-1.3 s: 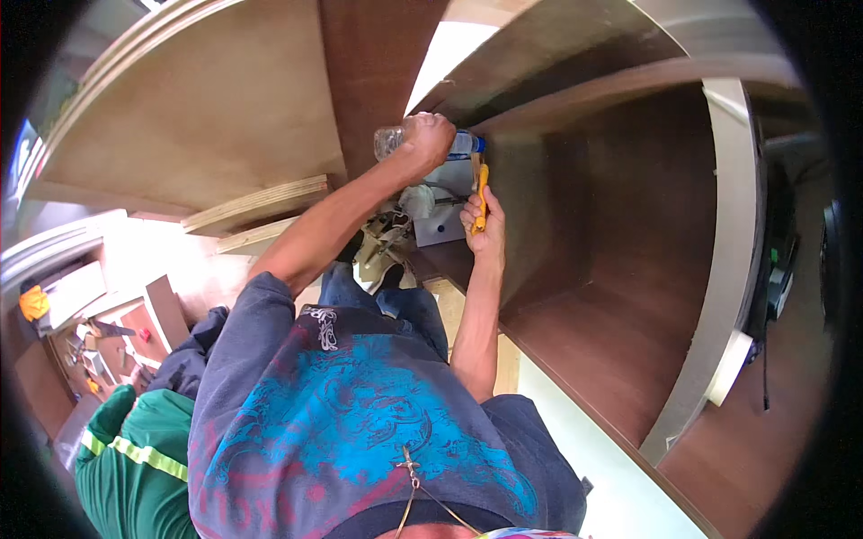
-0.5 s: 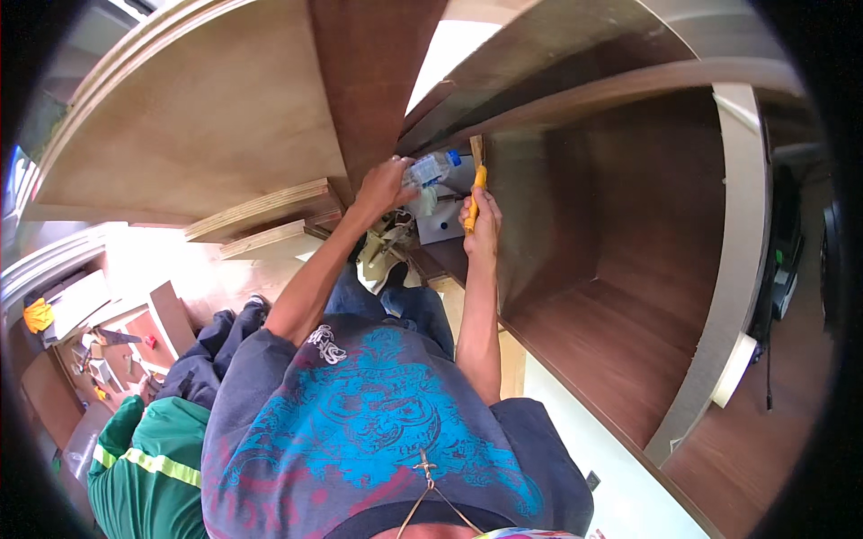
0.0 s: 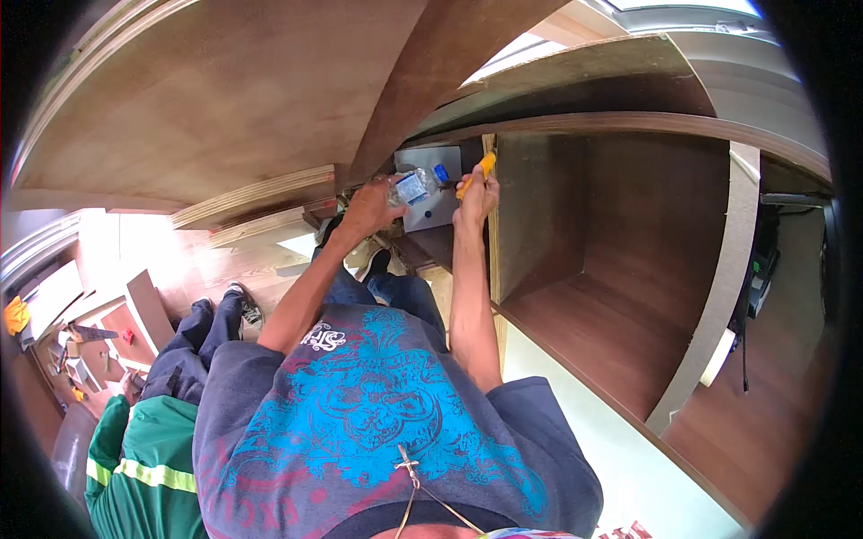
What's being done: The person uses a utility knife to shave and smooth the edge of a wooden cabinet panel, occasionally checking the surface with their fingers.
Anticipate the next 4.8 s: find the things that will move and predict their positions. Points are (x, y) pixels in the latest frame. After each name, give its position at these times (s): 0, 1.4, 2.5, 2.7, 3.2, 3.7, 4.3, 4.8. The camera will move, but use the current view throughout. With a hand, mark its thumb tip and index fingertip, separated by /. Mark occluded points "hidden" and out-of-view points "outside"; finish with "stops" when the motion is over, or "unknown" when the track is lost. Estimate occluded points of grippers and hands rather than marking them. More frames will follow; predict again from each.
clear plastic bottle with blue cap: (407, 190) (448, 142) (421, 187) (407, 198) (395, 190) (530, 214) (562, 270) (563, 271)
yellow utility knife: (477, 172) (496, 193) (478, 169) (477, 181) (475, 200) (474, 204) (472, 209) (476, 212)
left hand: (408, 210)/(399, 176) (451, 148)/(452, 137) (419, 207)/(411, 175) (406, 218)/(398, 183) (396, 214)/(389, 176) (524, 236)/(539, 200) (554, 280)/(571, 260) (490, 161)/(486, 149)
right hand: (477, 166)/(481, 171) (503, 184)/(495, 187) (478, 164)/(480, 168) (477, 172)/(481, 177) (475, 192)/(478, 198) (473, 205)/(476, 210) (464, 211)/(469, 213) (467, 211)/(471, 214)

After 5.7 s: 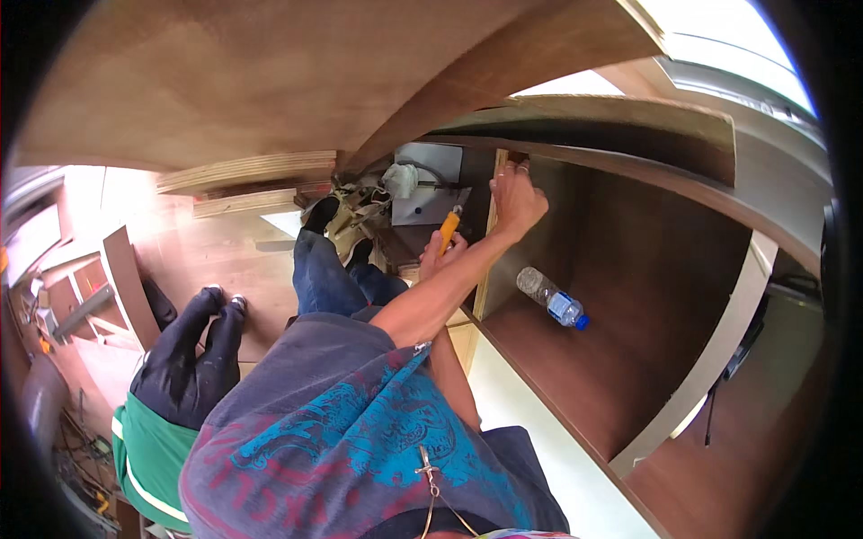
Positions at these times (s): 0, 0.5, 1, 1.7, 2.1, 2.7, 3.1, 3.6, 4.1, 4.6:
yellow utility knife: (448, 230) (481, 205) (497, 188) (499, 189) (476, 231) (498, 190) (470, 243) (476, 237) (481, 231) (505, 193)
left hand: (534, 192)/(525, 165) (546, 208)/(529, 168) (535, 210)/(515, 169) (549, 214)/(534, 170) (553, 217)/(538, 172) (553, 220)/(537, 171) (555, 223)/(541, 175) (555, 226)/(543, 179) stops
right hand: (439, 233)/(449, 235) (474, 200)/(473, 203) (487, 189)/(482, 192) (494, 188)/(487, 191) (484, 217)/(476, 219) (503, 183)/(492, 185) (481, 236)/(471, 239) unknown

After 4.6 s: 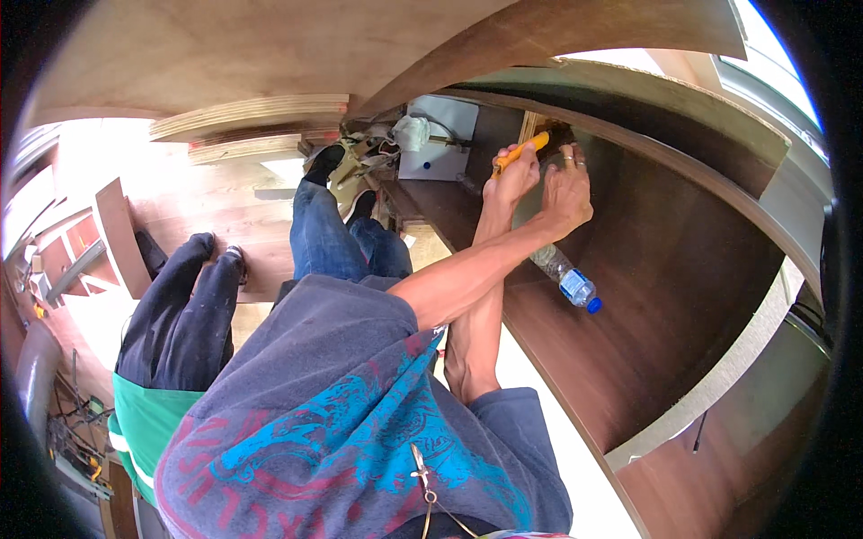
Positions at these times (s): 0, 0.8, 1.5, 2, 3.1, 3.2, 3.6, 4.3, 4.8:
yellow utility knife: (522, 151) (494, 181) (468, 209) (496, 154) (495, 168) (511, 155) (502, 166) (495, 200) (490, 224)
left hand: (571, 194)/(567, 145) (557, 169)/(556, 133) (554, 153)/(548, 124) (574, 183)/(561, 137) (579, 193)/(569, 142) (579, 195)/(571, 144) (578, 197)/(571, 145) (567, 177)/(556, 133) (510, 170)/(504, 154)
right hand: (529, 141)/(519, 141) (442, 249)/(451, 245) (453, 204)/(457, 200) (497, 149)/(495, 148) (505, 167)/(494, 162) (517, 156)/(506, 150) (508, 167)/(497, 162) (474, 224)/(471, 220) (485, 230)/(471, 225)

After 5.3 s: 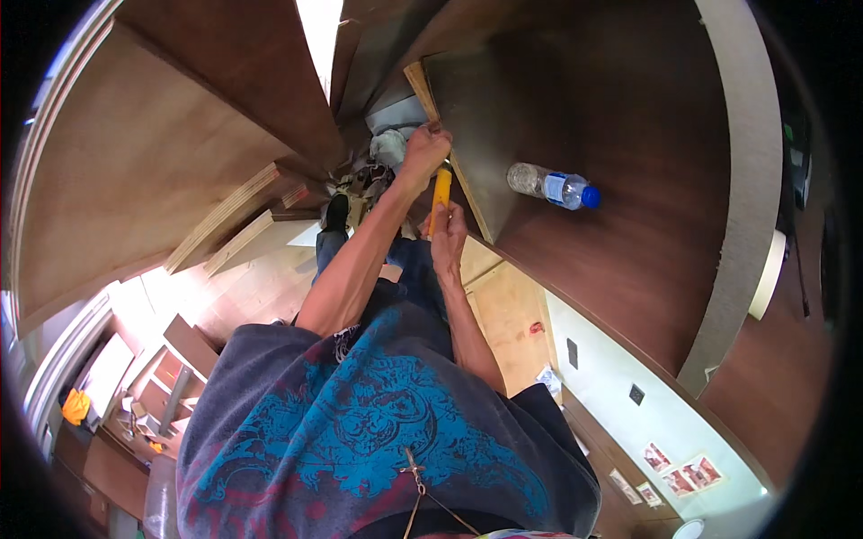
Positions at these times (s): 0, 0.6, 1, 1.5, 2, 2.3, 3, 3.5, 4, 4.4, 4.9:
clear plastic bottle with blue cap: (552, 186) (552, 186) (552, 186) (552, 186) (552, 186) (558, 189) (335, 144) (370, 112) (390, 75) (392, 85) (394, 125)
yellow utility knife: (440, 198) (441, 215) (455, 224) (466, 167) (498, 139) stops
left hand: (445, 135)/(448, 131) (435, 104)/(428, 98) (433, 75)/(427, 67) (446, 82)/(437, 70) (540, 207)/(550, 147) (555, 214)/(570, 168) (348, 159)/(327, 127) (390, 119)/(383, 89) (402, 83)/(403, 70) (399, 93)/(396, 78) (423, 144)/(403, 105)
right hand: (441, 204)/(434, 207) (440, 224)/(436, 226) (453, 233)/(448, 232) (467, 176)/(467, 174) (478, 165)/(504, 151) (446, 229)/(462, 211) (429, 69)/(461, 63) (450, 64)/(463, 69) (450, 66)/(458, 70) (447, 67)/(455, 68) (477, 99)/(498, 94)

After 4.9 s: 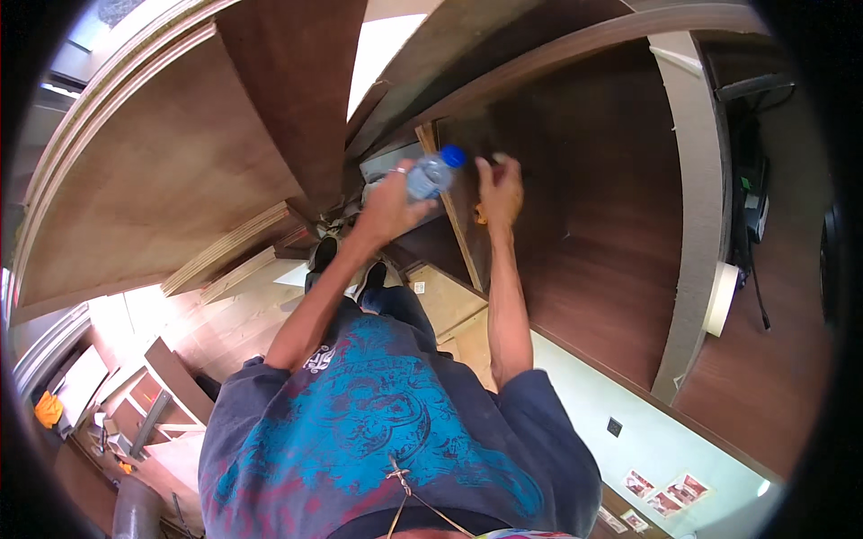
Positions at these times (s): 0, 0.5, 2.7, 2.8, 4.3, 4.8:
clear plastic bottle with blue cap: (414, 183) (539, 184) (547, 202) stops
yellow utility knife: (485, 210) (504, 237) (446, 150) (446, 151) (437, 167) (439, 168)
left hand: (437, 204)/(423, 166) (543, 203)/(547, 174) (502, 171)/(481, 151) (499, 169)/(478, 151) (457, 138)/(450, 136) (459, 137)/(450, 133)
right hand: (484, 165)/(502, 161) (500, 232)/(507, 233) (455, 152)/(445, 151) (450, 156)/(441, 154) (413, 160)/(406, 154) (415, 157)/(410, 150)

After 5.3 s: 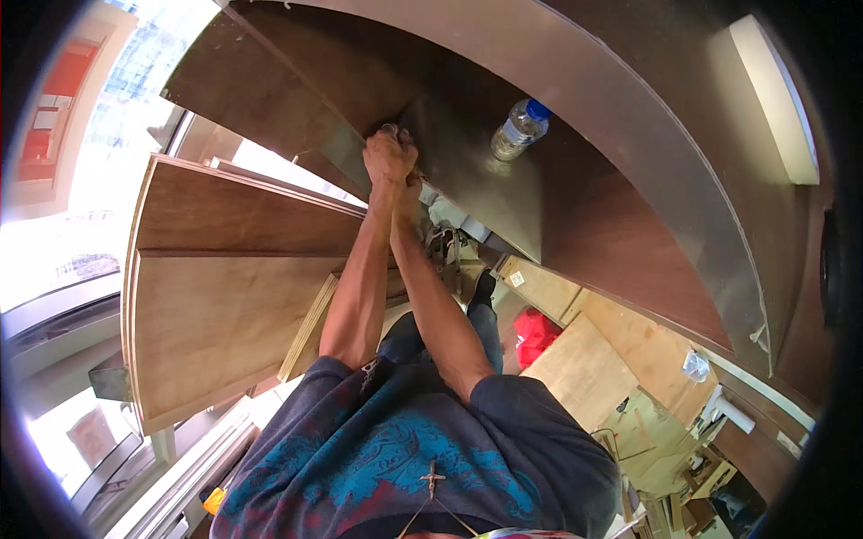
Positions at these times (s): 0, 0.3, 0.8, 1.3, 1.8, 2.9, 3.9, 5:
yellow utility knife: (431, 172) (431, 172) (402, 260) (519, 324) (541, 327) (474, 325) (456, 250) (412, 215)
small dark wooden strip: hidden hidden hidden (362, 246) (313, 309) hidden hidden hidden
left hand: (409, 137)/(403, 139) (423, 133)/(415, 137) (401, 134)/(394, 139) (384, 233)/(376, 229) (321, 311)/(313, 298) (352, 308)/(354, 290) (406, 147)/(425, 140) (426, 144)/(452, 122)
right hand: (396, 162)/(394, 169) (431, 178)/(421, 181) (407, 271)/(402, 272) (521, 331)/(520, 327) (537, 339)/(543, 330) (480, 329)/(467, 331) (459, 259)/(453, 263) (406, 225)/(407, 213)

